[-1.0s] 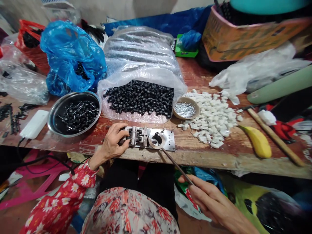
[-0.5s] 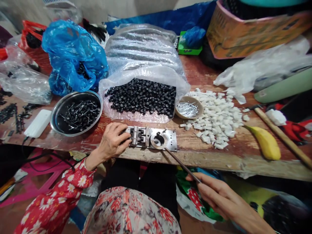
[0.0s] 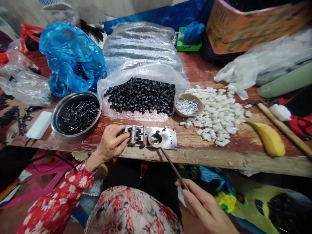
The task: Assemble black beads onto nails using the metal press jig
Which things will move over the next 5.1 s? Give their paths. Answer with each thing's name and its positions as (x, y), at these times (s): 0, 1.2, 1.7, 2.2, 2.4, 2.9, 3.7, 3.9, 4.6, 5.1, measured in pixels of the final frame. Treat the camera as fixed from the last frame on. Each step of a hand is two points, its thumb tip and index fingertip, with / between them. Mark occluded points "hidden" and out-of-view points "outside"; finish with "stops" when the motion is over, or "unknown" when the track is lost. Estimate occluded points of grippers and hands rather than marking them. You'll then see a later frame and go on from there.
metal press lever with cream handle: (176, 173) (164, 173) (159, 176) (161, 176) (168, 172) (203, 139) (201, 134) (201, 130) (198, 130) (198, 130)
nail fitted with black beads: hidden hidden hidden hidden hidden (128, 136) (71, 121) hidden hidden hidden
left hand: (127, 139)/(129, 136) (132, 144)/(131, 125) (130, 142)/(130, 125) (128, 138)/(130, 126) (127, 138)/(133, 133) (130, 137)/(133, 137) (82, 116)/(83, 114) (75, 117)/(75, 117) (131, 112)/(132, 110) (129, 113)/(130, 113)
right hand: (183, 190)/(175, 181) (163, 189)/(160, 188) (157, 190)/(151, 187) (159, 193)/(155, 187) (171, 190)/(167, 182) (198, 140)/(189, 134) (184, 134)/(181, 131) (178, 131)/(174, 129) (143, 111)/(145, 112) (147, 114)/(147, 115)

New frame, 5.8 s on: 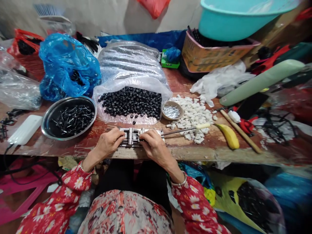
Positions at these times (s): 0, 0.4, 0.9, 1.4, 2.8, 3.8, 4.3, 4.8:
left hand: (124, 137)/(125, 137) (125, 136)/(125, 134) (124, 137)/(125, 136) (123, 139)/(125, 138) (125, 123)/(128, 121) (122, 132)/(124, 132) stops
right hand: (142, 140)/(138, 140) (140, 140)/(136, 139) (139, 140)/(137, 140) (139, 139)/(138, 141) (145, 125)/(143, 125) (139, 132)/(138, 134) (152, 124)/(149, 125) (168, 111)/(166, 114)

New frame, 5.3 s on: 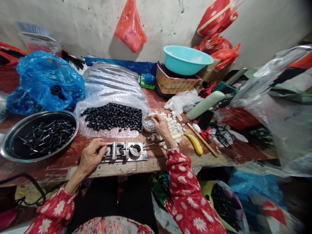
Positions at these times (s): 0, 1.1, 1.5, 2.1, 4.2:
metal press lever with cream handle: (158, 142) (158, 142) (158, 142) (162, 160) (141, 185)
left hand: (104, 147)/(107, 145) (99, 153)/(101, 151) (103, 156)/(104, 152) (105, 153)/(106, 150) (110, 159)/(109, 144)
right hand: (152, 119)/(152, 121) (116, 148)/(116, 150) (118, 153)/(116, 154) (167, 164)/(164, 159) (143, 202)/(139, 206)

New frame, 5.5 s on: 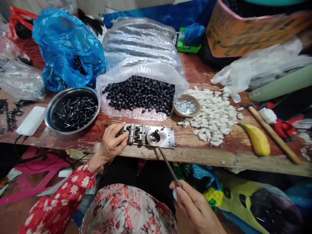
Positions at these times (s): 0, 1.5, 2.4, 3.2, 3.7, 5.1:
metal press lever with cream handle: (172, 172) (158, 172) (197, 130) stops
left hand: (125, 138)/(130, 135) (125, 137)/(130, 127) (111, 119)/(110, 117) (127, 108)/(130, 106) (127, 122)/(127, 122) (126, 136)/(128, 135)
right hand: (176, 187)/(169, 189) (155, 190)/(150, 187) (180, 132)/(176, 128) (145, 110)/(142, 113) (148, 134)/(146, 136) (144, 136)/(144, 140)

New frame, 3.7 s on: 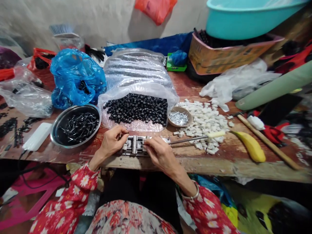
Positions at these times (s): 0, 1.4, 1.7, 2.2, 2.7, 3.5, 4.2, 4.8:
left hand: (127, 134)/(127, 134) (126, 148)/(128, 146) (125, 148)/(128, 146) (126, 147)/(128, 148) (124, 140)/(125, 139) (123, 126)/(124, 125) (125, 140)/(128, 140) (125, 140)/(128, 140)
right hand: (146, 145)/(144, 147) (143, 147)/(143, 151) (143, 147)/(143, 151) (142, 148)/(142, 150) (142, 146)/(142, 148) (138, 122)/(137, 124) (142, 138)/(143, 141) (141, 139)/(142, 142)

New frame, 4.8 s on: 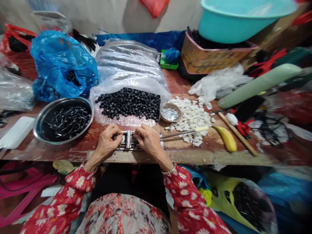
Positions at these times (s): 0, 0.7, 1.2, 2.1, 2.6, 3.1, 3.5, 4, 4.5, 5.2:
metal press lever with cream handle: (178, 133) (178, 133) (178, 133) (178, 133) (178, 133) (178, 133) (182, 142) (169, 170) (166, 171) (154, 175)
left hand: (120, 135)/(122, 136) (120, 135)/(122, 134) (120, 135)/(122, 133) (117, 134)/(121, 132) (118, 134)/(121, 132) (121, 138)/(121, 134) (127, 140)/(128, 135) (128, 140)/(127, 138) (124, 143)/(122, 129) (126, 148)/(124, 131)
right hand: (135, 134)/(136, 137) (169, 109)/(165, 110) (172, 111)/(169, 112) (131, 133)/(129, 136) (130, 139)/(130, 140) (152, 134)/(149, 133) (186, 143)/(187, 140) (173, 180)/(168, 185) (172, 181)/(166, 186) (153, 188)/(150, 195)

